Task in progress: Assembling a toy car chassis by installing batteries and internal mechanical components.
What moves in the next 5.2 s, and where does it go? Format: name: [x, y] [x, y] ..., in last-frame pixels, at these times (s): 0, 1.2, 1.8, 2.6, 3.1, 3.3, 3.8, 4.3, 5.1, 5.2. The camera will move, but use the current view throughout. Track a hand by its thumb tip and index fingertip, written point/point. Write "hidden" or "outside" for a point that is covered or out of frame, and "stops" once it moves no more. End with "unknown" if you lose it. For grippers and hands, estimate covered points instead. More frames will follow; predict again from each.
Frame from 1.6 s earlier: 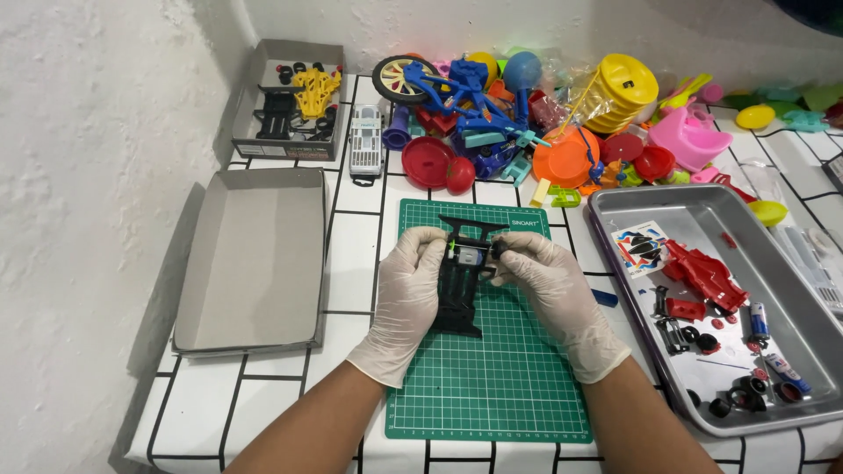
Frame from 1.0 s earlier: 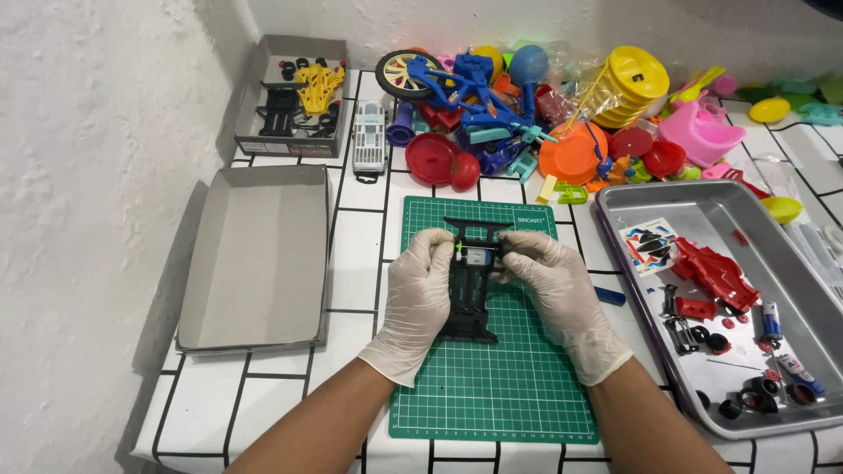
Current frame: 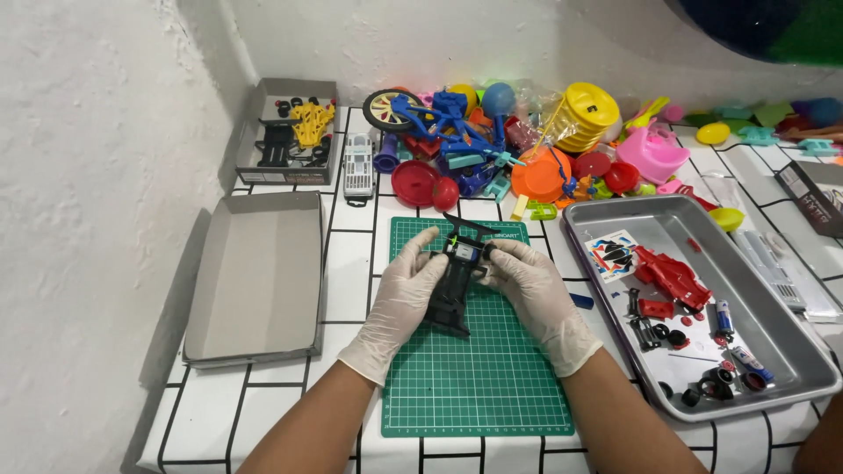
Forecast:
black toy car chassis: [456, 276] [455, 279] [452, 293] [413, 254] [411, 251] [413, 254] [428, 260] stops
left hand: [456, 259]/[445, 229] [463, 278]/[456, 243] [408, 232]/[441, 246] [390, 229]/[433, 219] [379, 226]/[434, 220] [374, 228]/[435, 222] [406, 228]/[446, 232] [428, 236]/[449, 229] [437, 229]/[447, 228] [436, 231]/[445, 226]
right hand: [488, 253]/[483, 241] [479, 262]/[483, 236] [491, 256]/[487, 255] [432, 298]/[437, 279] [444, 302]/[444, 271] [459, 286]/[453, 261] [457, 273]/[459, 279] [462, 270]/[460, 274] stops

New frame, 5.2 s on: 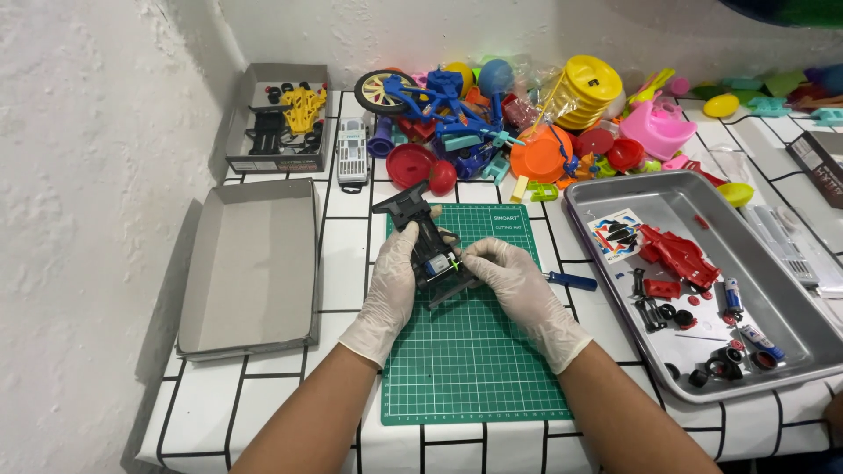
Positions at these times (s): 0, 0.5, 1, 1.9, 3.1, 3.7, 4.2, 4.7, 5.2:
black toy car chassis: [428, 246] [428, 246] [425, 246] [423, 245] [435, 259] [434, 262] [432, 271] [442, 278] [442, 278]
small black wheel: [672, 371] [672, 371] [672, 371] [672, 371] [672, 371] [680, 359] [672, 354] [571, 299] [456, 236]
left hand: [431, 216]/[442, 211] [432, 216]/[441, 209] [432, 216]/[445, 209] [423, 218]/[443, 223] [432, 232]/[449, 219] [433, 243]/[439, 241] [429, 246]/[411, 240] [447, 242]/[443, 219] [452, 242]/[447, 212]
right hand: [462, 258]/[463, 259] [465, 258]/[462, 261] [464, 262]/[458, 266] [451, 273]/[451, 262] [685, 325]/[682, 298] [682, 373]/[664, 372] [679, 374]/[663, 363] [666, 325]/[663, 318] [460, 240]/[456, 219]

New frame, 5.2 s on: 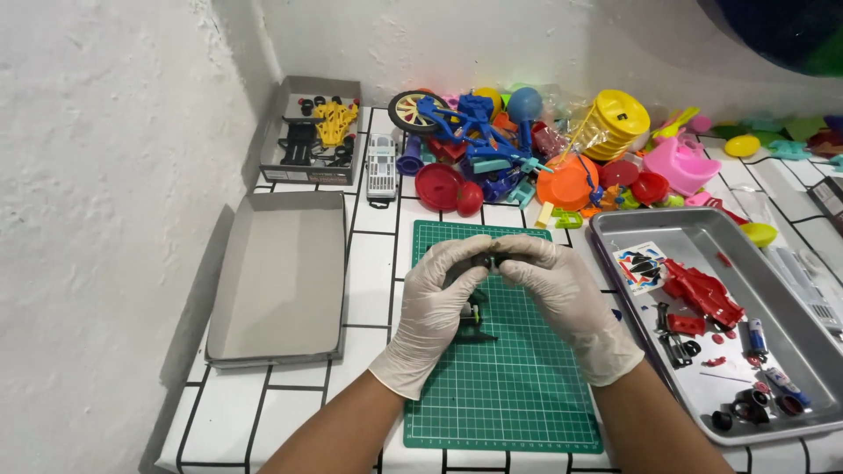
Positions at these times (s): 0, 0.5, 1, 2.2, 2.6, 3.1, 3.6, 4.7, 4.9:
small black wheel: [491, 261] [493, 259] [501, 263] [487, 257] [495, 263] [506, 258] [508, 268] [499, 312] [499, 311]
left hand: [490, 267]/[486, 237] [486, 263]/[484, 238] [498, 272]/[496, 247] [479, 258]/[481, 241] [488, 264]/[492, 249] [486, 260]/[490, 240] [458, 273]/[434, 295] [474, 323]/[448, 277] [464, 320]/[454, 292]
right hand: [494, 264]/[490, 243] [496, 272]/[502, 258] [496, 274]/[504, 244] [496, 274]/[496, 247] [494, 275]/[496, 259] [509, 263]/[500, 253] [493, 281]/[502, 256] [502, 330]/[492, 310] [501, 330]/[492, 311]

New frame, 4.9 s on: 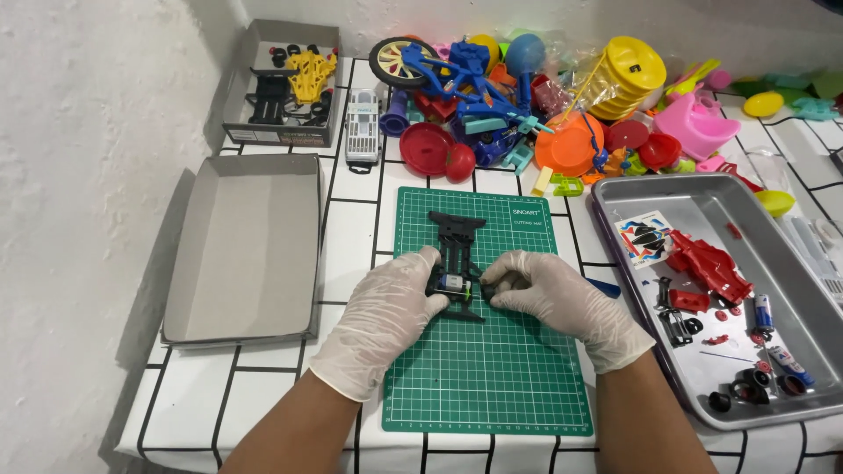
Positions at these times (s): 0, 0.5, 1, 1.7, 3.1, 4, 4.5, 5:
black toy car chassis: [456, 265] [451, 258] [450, 258] [448, 257] [459, 231] [434, 230] [430, 234] [437, 242]
small black wheel: [487, 290] [487, 282] [488, 281] [486, 282] [488, 244] [476, 257] [476, 268] [480, 279]
left hand: [448, 299]/[439, 268] [444, 289]/[436, 270] [444, 291]/[438, 272] [451, 278]/[435, 282] [436, 228]/[429, 221] [392, 188]/[443, 191] [441, 201]/[451, 203] [453, 215]/[463, 220]
right hand: [489, 309]/[480, 287] [486, 300]/[482, 278] [488, 302]/[483, 279] [486, 297]/[485, 273] [484, 260]/[486, 233] [481, 271]/[483, 247] [490, 260]/[431, 272] [490, 271]/[431, 287]

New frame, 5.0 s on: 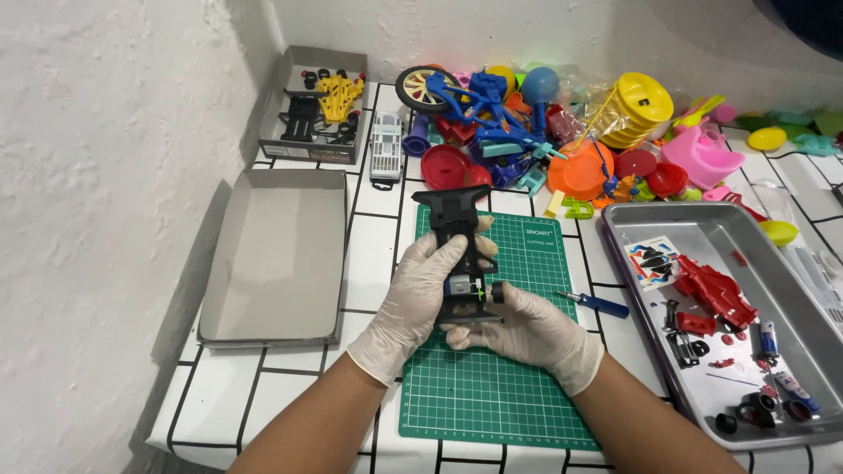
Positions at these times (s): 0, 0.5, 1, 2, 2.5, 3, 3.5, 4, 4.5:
black toy car chassis: [460, 255] [459, 256] [452, 245] [453, 250] [453, 255] [478, 282] [483, 298] stops
small black wheel: [497, 292] [492, 293] [483, 269] [487, 276] [484, 280] [506, 316] [504, 336] [503, 347] [496, 343]
left hand: [476, 230]/[484, 236] [474, 233]/[482, 236] [469, 228]/[471, 221] [478, 249]/[474, 234] [487, 243]/[483, 231] [505, 266]/[492, 253] [483, 319]/[505, 276] [480, 290]/[491, 283] [498, 282]/[499, 283]
right hand: [507, 284]/[450, 298] [493, 290]/[445, 301] [481, 281]/[479, 252] [490, 281]/[483, 271] [497, 269]/[488, 287] [510, 268]/[509, 245] [494, 281]/[497, 249] [495, 285]/[494, 264] [496, 277]/[499, 260]

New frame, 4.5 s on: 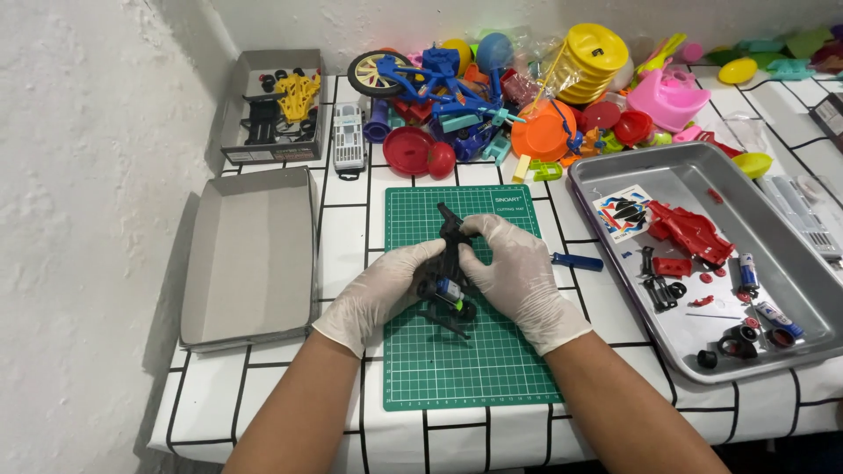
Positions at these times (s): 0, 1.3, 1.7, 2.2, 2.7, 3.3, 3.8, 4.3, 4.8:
black toy car chassis: [448, 273] [449, 265] [449, 264] [446, 258] [446, 260] [443, 256] [443, 252] [439, 250] [448, 253]
small black wheel: [468, 311] [476, 302] [475, 301] [476, 292] [477, 290] hidden hidden hidden hidden
blue and white AA battery: [778, 319] [769, 314] [758, 276] [462, 230] [453, 239] [441, 241] stops
left hand: [457, 251]/[463, 252] [438, 234]/[477, 252] [438, 235]/[477, 252] [435, 237]/[453, 239] [434, 235]/[450, 237] [437, 230]/[452, 236] [444, 220]/[458, 229] [437, 221]/[459, 224] [449, 224]/[463, 230]
right hand: [463, 247]/[462, 231] [798, 323]/[767, 307] [763, 275]/[760, 260] [464, 235]/[468, 211] [454, 251]/[462, 245] [443, 264]/[449, 248] [443, 265]/[443, 250] [444, 258]/[439, 244] [441, 262]/[440, 242]

